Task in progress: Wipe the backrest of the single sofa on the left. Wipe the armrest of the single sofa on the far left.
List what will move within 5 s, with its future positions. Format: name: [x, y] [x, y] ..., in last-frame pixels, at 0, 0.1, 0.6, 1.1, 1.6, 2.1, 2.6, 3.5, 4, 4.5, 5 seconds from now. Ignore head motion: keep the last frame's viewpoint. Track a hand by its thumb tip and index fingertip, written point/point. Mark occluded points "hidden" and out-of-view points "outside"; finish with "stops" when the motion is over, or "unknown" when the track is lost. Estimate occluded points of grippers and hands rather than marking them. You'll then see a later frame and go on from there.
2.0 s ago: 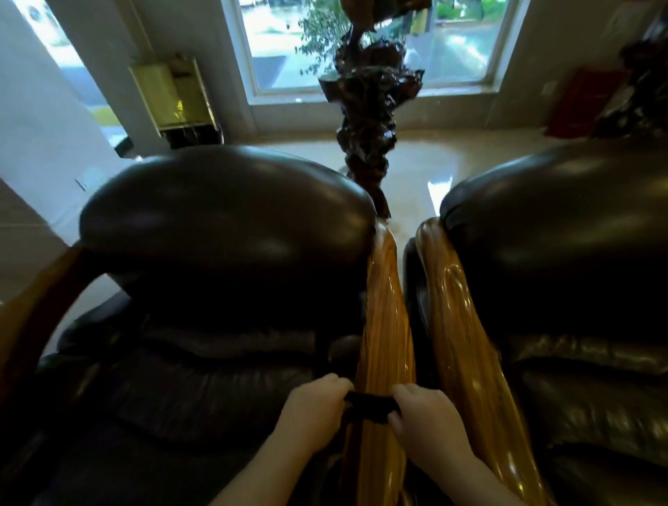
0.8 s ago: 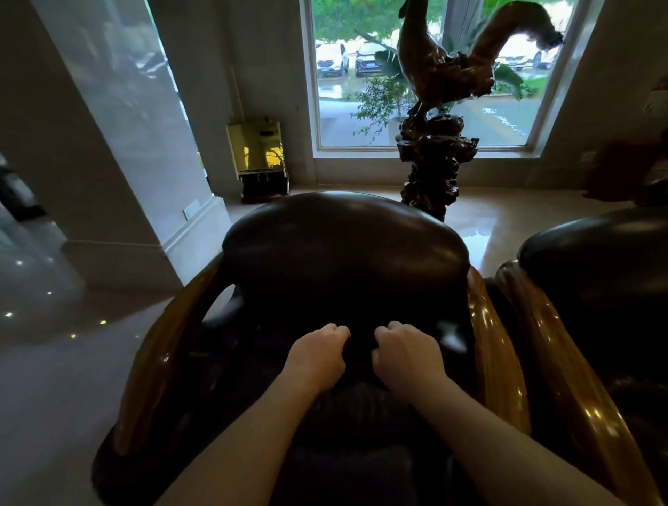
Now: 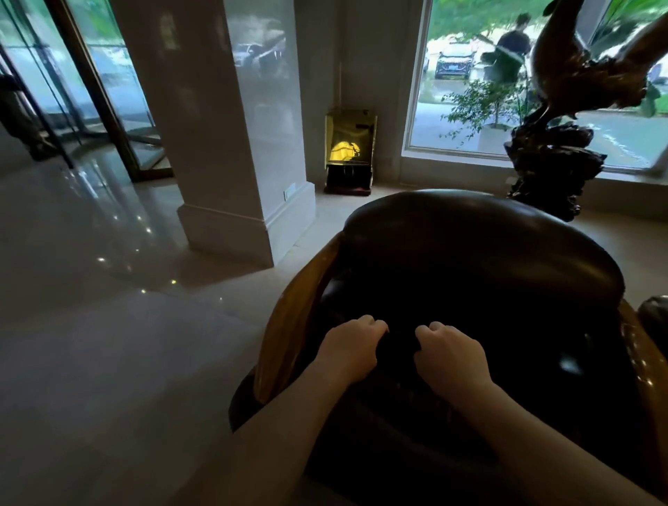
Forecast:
dark folded cleaning cloth: [399, 353] [364, 347] [301, 328] [288, 300] [278, 299] [278, 317] [286, 324] [294, 306] [309, 277] [323, 258] [328, 252]
left hand: [374, 340]/[388, 324] [340, 335]/[355, 320] [288, 320]/[297, 310] [281, 289]/[289, 285] [270, 293]/[277, 292] [271, 312]/[278, 315] [282, 309]/[287, 304] [293, 310]/[299, 300] [308, 278]/[313, 271] [323, 260]/[327, 250] [327, 251]/[331, 244]
right hand: [417, 345]/[422, 350] [381, 342]/[386, 347] [316, 318]/[319, 321] [308, 291]/[310, 295] [289, 296]/[290, 299] [287, 316]/[286, 317] [304, 315]/[309, 311] [294, 311]/[302, 305] [309, 279]/[316, 272] [322, 260]/[329, 251] [327, 251]/[333, 245]

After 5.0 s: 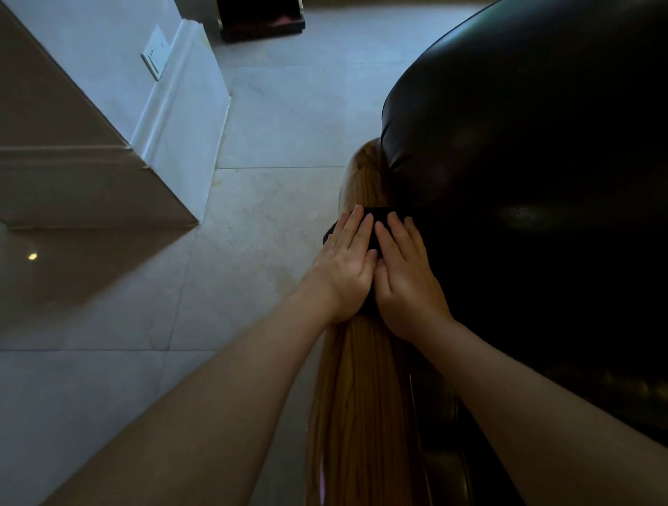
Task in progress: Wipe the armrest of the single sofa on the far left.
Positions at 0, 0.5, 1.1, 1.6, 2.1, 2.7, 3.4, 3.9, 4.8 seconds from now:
dark folded cleaning cloth: [373, 250] [369, 304] [378, 450] outside outside outside hidden hidden hidden
left hand: [372, 249]/[365, 214] [370, 310]/[362, 266] [379, 467]/[370, 406] outside outside/[322, 468] outside unknown
right hand: [379, 256]/[380, 220] [374, 321]/[376, 276] [387, 476]/[390, 415] outside outside/[426, 435] outside unknown

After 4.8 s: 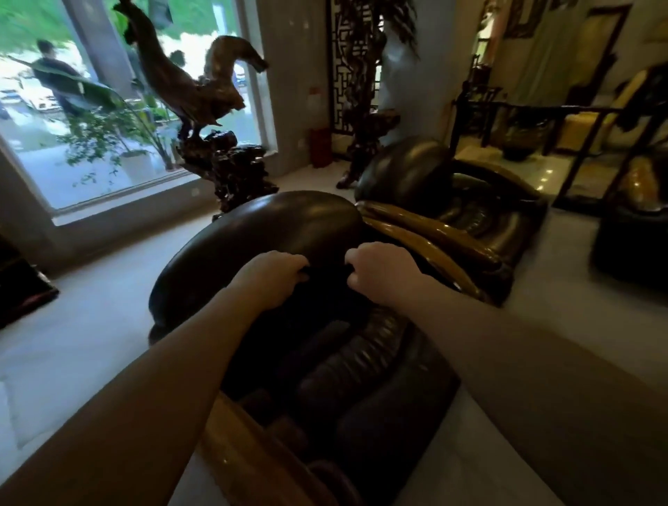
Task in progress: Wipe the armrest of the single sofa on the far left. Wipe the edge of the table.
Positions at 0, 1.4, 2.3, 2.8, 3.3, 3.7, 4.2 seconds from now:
dark folded cleaning cloth: [328, 287] outside outside outside outside outside outside
left hand: [309, 272]/[311, 268] outside outside outside outside outside outside
right hand: [347, 269]/[348, 265] outside outside outside outside outside outside

